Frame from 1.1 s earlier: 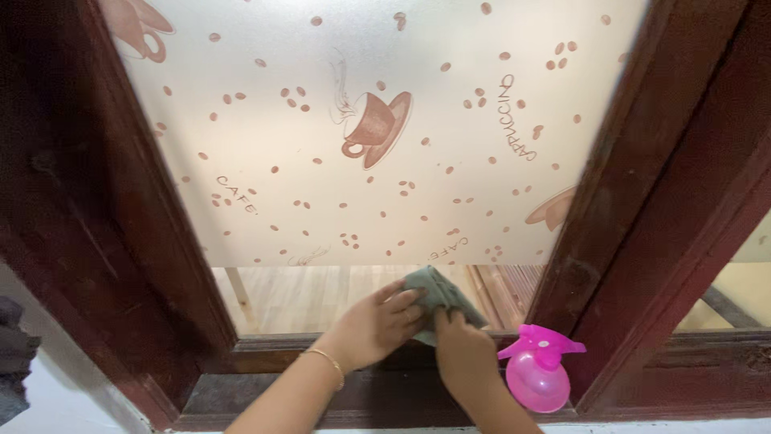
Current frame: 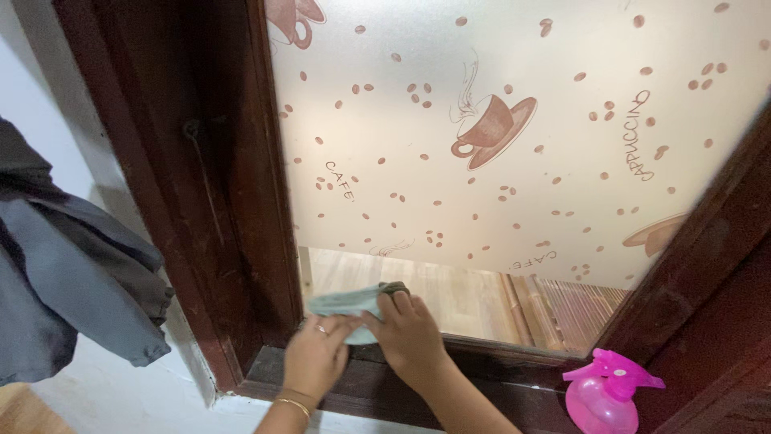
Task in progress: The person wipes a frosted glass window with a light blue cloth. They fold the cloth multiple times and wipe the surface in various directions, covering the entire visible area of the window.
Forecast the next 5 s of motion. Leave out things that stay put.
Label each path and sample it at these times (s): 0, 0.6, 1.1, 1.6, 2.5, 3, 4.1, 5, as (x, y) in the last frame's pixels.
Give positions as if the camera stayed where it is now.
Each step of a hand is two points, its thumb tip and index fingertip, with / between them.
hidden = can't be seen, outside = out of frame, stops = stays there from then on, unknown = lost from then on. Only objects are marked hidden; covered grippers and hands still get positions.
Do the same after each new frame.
light blue cloth: (354, 307) (475, 337) (495, 206) outside (496, 150) (469, 262) (442, 350) (336, 286)
left hand: (343, 344)/(359, 322) (445, 342)/(456, 341) unknown
right hand: (377, 331)/(365, 313) (505, 346)/(494, 337) unknown

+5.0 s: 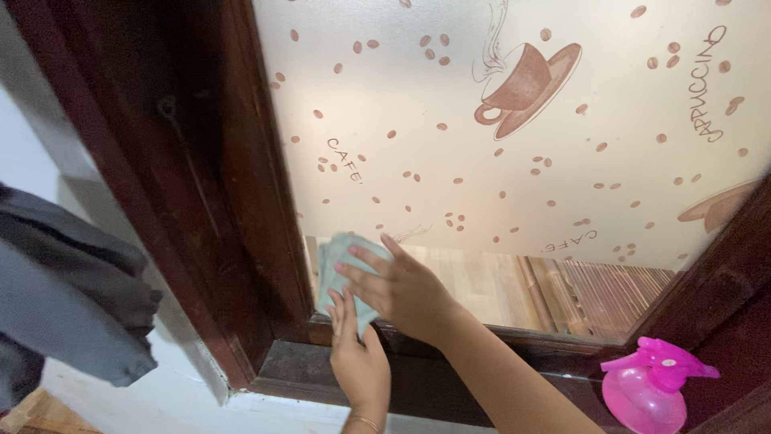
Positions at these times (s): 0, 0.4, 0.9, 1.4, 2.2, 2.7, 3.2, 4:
light blue cloth: (352, 277) (426, 295) (588, 282) (487, 299) (588, 53) outside outside outside
left hand: (368, 325)/(344, 287) (450, 350)/(432, 305) (568, 332)/(595, 303) (458, 324)/(477, 310) outside outside unknown
right hand: (365, 297)/(350, 283) (456, 313)/(442, 296) (636, 324)/(616, 293) (497, 337)/(490, 318) (586, 76)/outside unknown

